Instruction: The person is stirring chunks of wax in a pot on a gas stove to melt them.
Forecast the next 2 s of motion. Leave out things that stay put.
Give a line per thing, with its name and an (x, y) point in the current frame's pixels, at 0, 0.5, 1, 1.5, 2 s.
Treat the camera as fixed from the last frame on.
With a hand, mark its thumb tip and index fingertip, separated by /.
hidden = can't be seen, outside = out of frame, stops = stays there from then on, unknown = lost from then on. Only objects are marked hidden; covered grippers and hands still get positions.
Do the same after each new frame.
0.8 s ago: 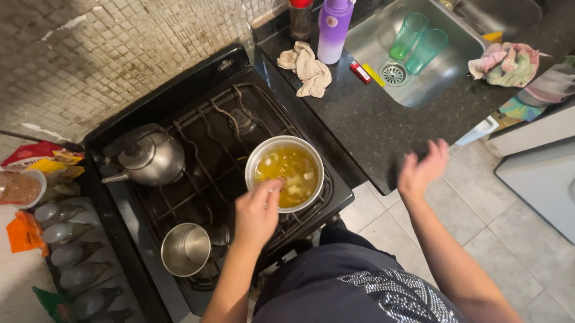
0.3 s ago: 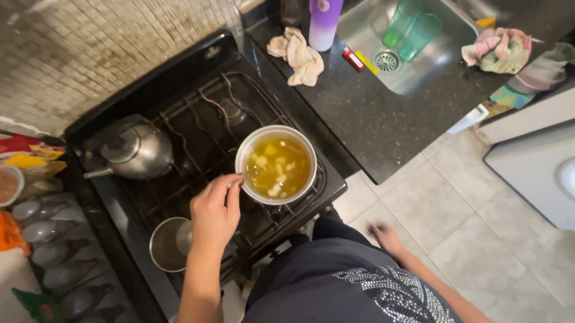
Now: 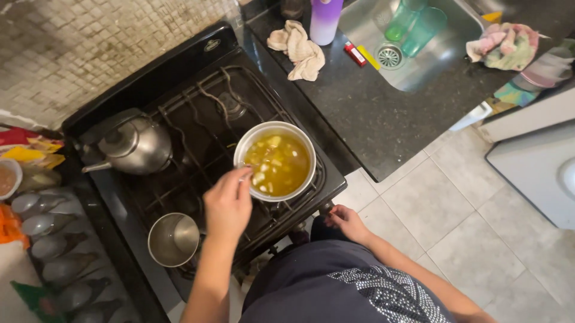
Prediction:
small metal spoon: (254, 170) (274, 184) (278, 162) (288, 167) (293, 152)
left hand: (247, 177)/(247, 169) (267, 191)/(266, 185) (268, 217)/(258, 206) (318, 245)/(323, 238) (321, 220)/(325, 216)
right hand: (332, 215)/(329, 214) (337, 213)/(342, 214) (279, 173)/(281, 165) (292, 160)/(288, 158) (299, 144)/(293, 144)

